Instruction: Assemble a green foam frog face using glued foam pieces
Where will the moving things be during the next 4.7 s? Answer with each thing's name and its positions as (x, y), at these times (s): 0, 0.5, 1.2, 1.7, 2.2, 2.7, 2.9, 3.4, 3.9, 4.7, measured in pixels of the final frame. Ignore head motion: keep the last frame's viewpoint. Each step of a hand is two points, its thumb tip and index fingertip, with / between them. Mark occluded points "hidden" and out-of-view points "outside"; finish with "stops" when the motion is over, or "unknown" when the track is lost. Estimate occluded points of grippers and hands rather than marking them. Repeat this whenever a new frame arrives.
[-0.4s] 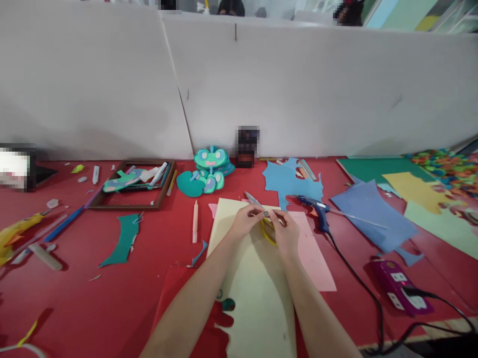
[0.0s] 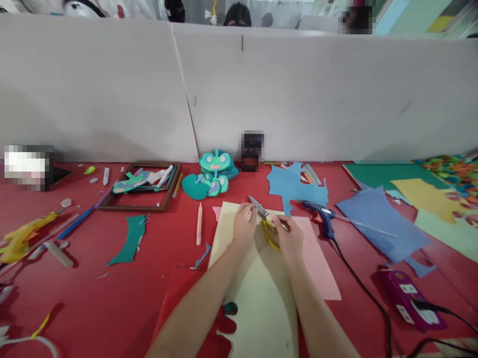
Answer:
small cream foam circle: (270, 218) (271, 217) (272, 217) (279, 214) (269, 228) (277, 250) (282, 244) (273, 244) (298, 252) (302, 248)
green foam frog face: (195, 187) (195, 187) (205, 186) (250, 220) (251, 238) (251, 238) (250, 238) (249, 239) (249, 241) (255, 244)
large cream foam sheet: (259, 285) (259, 285) (259, 285) (259, 285) (259, 285) (259, 285) (259, 285) (259, 285) (261, 292) (274, 296)
left hand: (256, 207)/(259, 205) (217, 201)/(203, 195) (221, 196)/(211, 179) (234, 228)/(233, 218) (233, 237)/(232, 228) (234, 240)/(235, 231) (233, 240)/(234, 232) (231, 240)/(232, 232) (230, 240)/(230, 230) (237, 248)/(236, 231)
right hand: (275, 217)/(273, 218) (276, 216)/(272, 217) (279, 215)/(274, 216) (284, 215)/(280, 216) (274, 227)/(273, 228) (284, 248)/(282, 248) (287, 243)/(285, 243) (280, 245)/(279, 247) (297, 256)/(297, 256) (300, 246)/(300, 247)

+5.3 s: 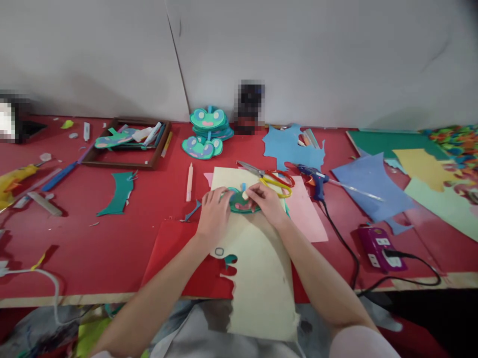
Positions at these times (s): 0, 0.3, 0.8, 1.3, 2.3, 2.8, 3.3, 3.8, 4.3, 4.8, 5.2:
small cream foam circle: (246, 195) (246, 192) (244, 194) (243, 194) (246, 188) (240, 191) (244, 193) (255, 187) (251, 190) stops
left hand: (228, 204)/(235, 194) (236, 198)/(242, 196) (239, 194)/(240, 197) (242, 196)/(239, 199) (239, 192)/(238, 198) (238, 189)/(239, 196) (240, 194)/(241, 198) (236, 191)/(236, 194) (229, 192)/(229, 193) (228, 191)/(228, 185) (233, 193)/(234, 183)
right hand: (247, 190)/(248, 194) (249, 187)/(249, 191) (246, 190)/(246, 194) (247, 189)/(246, 196) (251, 186)/(250, 191) (246, 194)/(242, 191) (244, 193)/(246, 190) (257, 184)/(257, 182) (253, 187)/(253, 185) stops

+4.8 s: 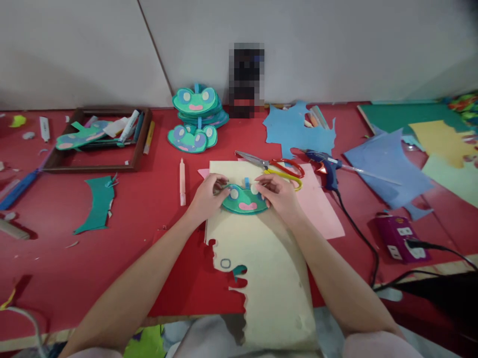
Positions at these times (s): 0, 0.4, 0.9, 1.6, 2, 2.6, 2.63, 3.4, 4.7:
small cream foam circle: (234, 194) (234, 192) (231, 186) stops
green foam frog face: (245, 200) (246, 200) (246, 192) (244, 194) (245, 193) (245, 192) (245, 192) (243, 191) (237, 191)
left hand: (229, 190)/(228, 183) (236, 192)/(235, 180) (232, 186)/(229, 176) (232, 188)/(228, 177) (231, 187)/(227, 176) (227, 182)/(228, 184) (228, 183)/(227, 184) (222, 178)/(220, 174) (260, 188)/(258, 185)
right hand: (257, 185)/(257, 182) (259, 183)/(258, 179) (267, 184)/(269, 178) (261, 185)/(262, 180) (278, 176)/(268, 178) (263, 182)/(263, 186) (263, 182)/(263, 186) (263, 181)/(259, 184) (285, 175)/(282, 166)

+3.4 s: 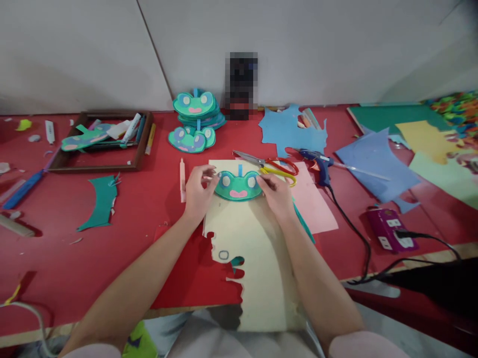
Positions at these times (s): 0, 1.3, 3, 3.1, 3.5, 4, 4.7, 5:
scissors with yellow and red handles: (266, 164) (265, 164) hidden (264, 171) (267, 173) (266, 177) stops
small cream foam circle: (251, 182) (253, 182) (235, 145) (242, 135) (235, 127) (245, 121) (255, 133) (255, 132)
left hand: (220, 174)/(218, 172) (256, 183)/(253, 181) (243, 141)/(237, 146) (250, 134)/(241, 137) (244, 132)/(245, 129) (252, 120)/(248, 124) (258, 133)/(256, 135) (258, 134)/(256, 134)
right hand: (258, 178)/(255, 180) (279, 172)/(277, 164) unknown

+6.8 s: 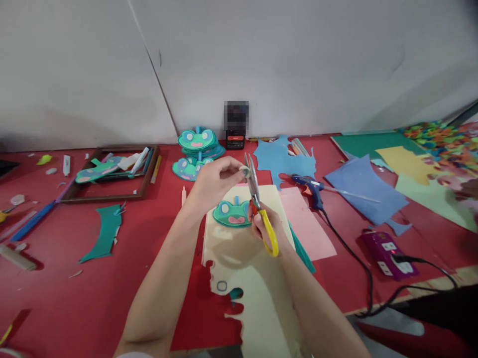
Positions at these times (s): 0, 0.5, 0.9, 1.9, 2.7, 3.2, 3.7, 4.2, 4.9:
left hand: (249, 173)/(248, 173) (247, 171)/(245, 170) (256, 172)/(253, 172) (254, 174)/(252, 173) (253, 174)/(251, 172) (252, 171)/(248, 168) (259, 171)/(251, 172) stops
right hand: (256, 214)/(253, 219) (257, 213)/(247, 211) (259, 213)/(249, 212) (257, 213)/(250, 214) (258, 212)/(251, 216) (258, 211)/(249, 209) (256, 212)/(248, 209) (255, 213)/(248, 209) (260, 213)/(251, 213)

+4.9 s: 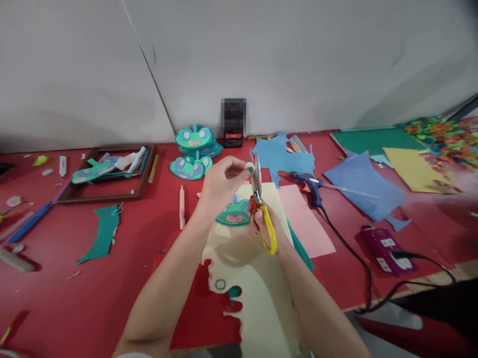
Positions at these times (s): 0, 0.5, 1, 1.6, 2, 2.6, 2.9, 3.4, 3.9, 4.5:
left hand: (256, 169)/(249, 170) (254, 169)/(248, 170) (252, 170)/(246, 170) (250, 168)/(245, 170) (249, 166)/(244, 167) (246, 165)/(245, 163) (248, 169)/(244, 164) (248, 168)/(244, 166) (248, 171)/(244, 166) (251, 173)/(247, 168)

